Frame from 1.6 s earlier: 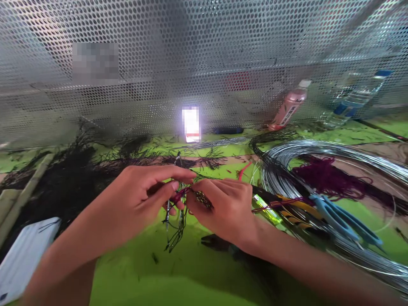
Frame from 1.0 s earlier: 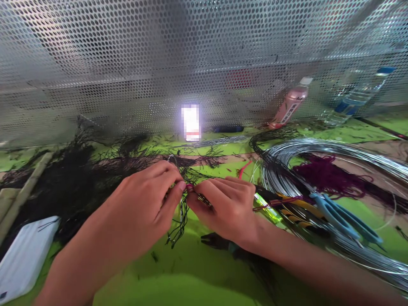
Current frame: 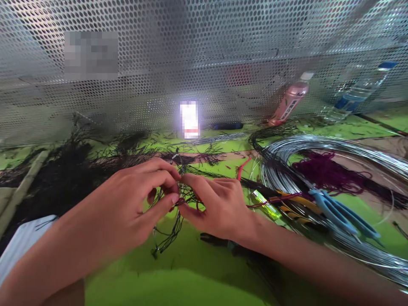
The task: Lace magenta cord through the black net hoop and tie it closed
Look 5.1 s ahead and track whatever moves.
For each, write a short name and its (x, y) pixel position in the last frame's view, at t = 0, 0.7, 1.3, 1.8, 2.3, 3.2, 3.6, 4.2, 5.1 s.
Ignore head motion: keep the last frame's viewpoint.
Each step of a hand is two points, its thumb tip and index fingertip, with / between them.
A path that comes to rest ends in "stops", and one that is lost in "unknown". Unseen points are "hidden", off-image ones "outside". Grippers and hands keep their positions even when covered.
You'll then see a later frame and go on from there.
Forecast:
black net on a wire hoop: (178, 208) (184, 212) (179, 199) (185, 185) (184, 184) (185, 197) (181, 198) (180, 198) (193, 194)
length of magenta cord: (180, 201) (183, 200) (180, 189) (208, 201) (200, 201) (195, 193) (189, 195) (187, 196) (188, 187)
left hand: (181, 192)/(179, 191) (184, 205)/(184, 212) (179, 182)/(177, 188) (174, 164)/(175, 167) (176, 160)/(173, 172) (190, 168)/(191, 169) (184, 173)/(188, 169) (177, 177)/(182, 175) (179, 173)/(182, 177)
right hand: (184, 196)/(185, 192) (188, 192)/(195, 205) (184, 196)/(192, 199) (246, 189)/(253, 197) (224, 188)/(230, 199) (187, 177)/(188, 169) (190, 176)/(187, 175) (187, 178)/(194, 177) (187, 173)/(190, 172)

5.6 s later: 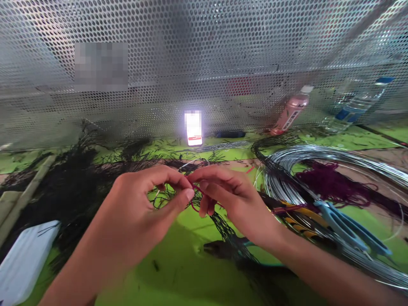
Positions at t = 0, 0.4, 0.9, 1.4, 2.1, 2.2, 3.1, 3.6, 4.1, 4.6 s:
black net on a wire hoop: (194, 202) (189, 197) (194, 199) (180, 193) (172, 189) (172, 189) (180, 203) (173, 195) (173, 198) (167, 194)
length of magenta cord: (194, 189) (199, 186) (208, 176) (216, 154) (214, 150) (214, 154) (196, 184) (186, 200) (185, 185) (194, 185)
left hand: (190, 188)/(191, 194) (187, 178)/(195, 165) (189, 182)/(202, 179) (172, 171)/(174, 172) (155, 162)/(159, 161) (155, 162)/(159, 161) (174, 175)/(179, 175) (167, 169)/(169, 170) (164, 165)/(166, 164) (154, 163)/(157, 161)
right hand: (198, 184)/(189, 184) (193, 191)/(192, 194) (208, 170)/(208, 172) (266, 122)/(271, 132) (307, 107)/(319, 117) (318, 105)/(335, 112) (205, 183)/(201, 190) (200, 184)/(202, 177) (199, 193)/(200, 200) (214, 192)/(222, 211)

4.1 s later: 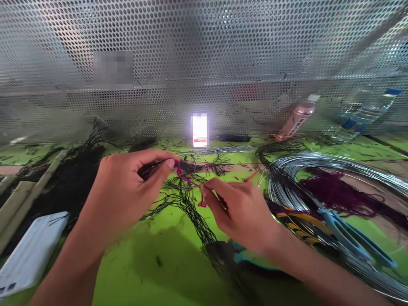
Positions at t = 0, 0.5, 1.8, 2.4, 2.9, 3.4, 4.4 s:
black net on a wire hoop: (182, 194) (176, 190) (180, 190) (188, 214) (200, 216) (194, 210) (200, 219)
length of magenta cord: (193, 183) (203, 183) (201, 186) (211, 197) (210, 194) (212, 187) (207, 174)
left hand: (175, 163)/(176, 162) (166, 160)/(167, 159) (171, 161)/(173, 161) (191, 186)/(196, 183) (198, 199)/(196, 206) (193, 192)/(183, 207) (189, 179)/(190, 188)
right hand: (206, 192)/(206, 199) (224, 188)/(230, 207) (213, 195)/(226, 214) (222, 185)/(225, 203) (221, 179)/(227, 198) (230, 183)/(245, 199) (212, 173)/(216, 187)

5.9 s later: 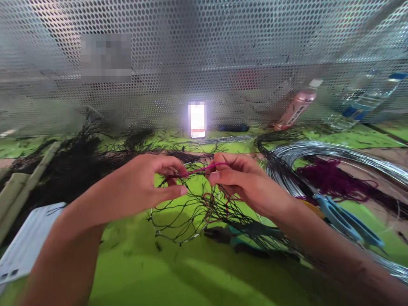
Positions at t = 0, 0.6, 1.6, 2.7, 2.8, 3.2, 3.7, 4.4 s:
black net on a wire hoop: (191, 208) (200, 202) (197, 197) (196, 202) (197, 201) (192, 195) (191, 192) (191, 187)
length of magenta cord: (204, 169) (207, 168) (202, 174) (195, 176) (194, 175) (192, 177) (191, 170) (208, 174)
left hand: (188, 187)/(186, 179) (188, 181)/(192, 182) (194, 175)/(204, 165) (191, 173)/(194, 177) (191, 173)/(193, 176) (189, 175)/(189, 180) (192, 170)/(190, 176) (177, 168)/(185, 164)
right hand: (205, 176)/(231, 180) (203, 176)/(226, 182) (208, 176)/(207, 178) (200, 188)/(206, 199) (204, 185)/(206, 195) (207, 182)/(200, 190) (198, 179)/(192, 181) (235, 174)/(238, 197)

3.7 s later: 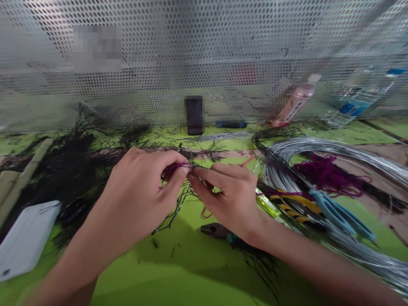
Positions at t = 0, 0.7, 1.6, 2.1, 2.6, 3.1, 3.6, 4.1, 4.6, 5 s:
black net on a wire hoop: (186, 189) (187, 184) (190, 196) (191, 197) (184, 202) (188, 193) (177, 186) (177, 185) (175, 185) (173, 186)
length of magenta cord: (186, 167) (204, 171) (227, 163) (201, 197) (182, 181) (186, 176) (193, 181) (170, 173) (169, 172) (172, 169)
left hand: (187, 167)/(185, 173) (172, 165)/(180, 160) (183, 188)/(186, 180) (189, 180)/(191, 181) (184, 175)/(190, 168) (190, 171)/(194, 158) (176, 169)/(181, 158) (171, 175)/(182, 161) (169, 173)/(181, 161) (170, 166)/(182, 154)
right hand: (193, 175)/(188, 178) (230, 170)/(233, 194) (290, 108)/(279, 116) (195, 177)/(191, 183) (182, 190)/(182, 188) (188, 185)/(185, 183) (206, 148)/(211, 144) (185, 123)/(204, 117) (187, 122)/(204, 113) (179, 183)/(179, 177)

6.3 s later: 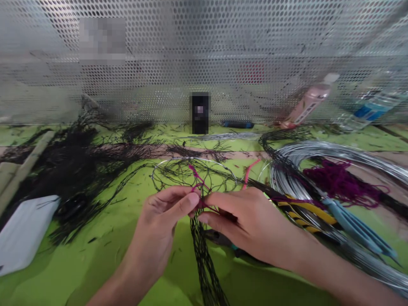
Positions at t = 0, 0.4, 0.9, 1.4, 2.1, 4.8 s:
length of magenta cord: (200, 189) (199, 193) (193, 193) (190, 189) (195, 189) (194, 205)
left hand: (201, 192)/(198, 194) (190, 193)/(194, 194) (186, 198)/(191, 194) (189, 199)/(192, 195) (190, 201)/(199, 195) unknown
right hand: (201, 214)/(213, 221) (213, 193)/(208, 201) (208, 194)/(198, 190) (191, 198)/(188, 188) (197, 193)/(198, 194) (200, 185)/(198, 187)

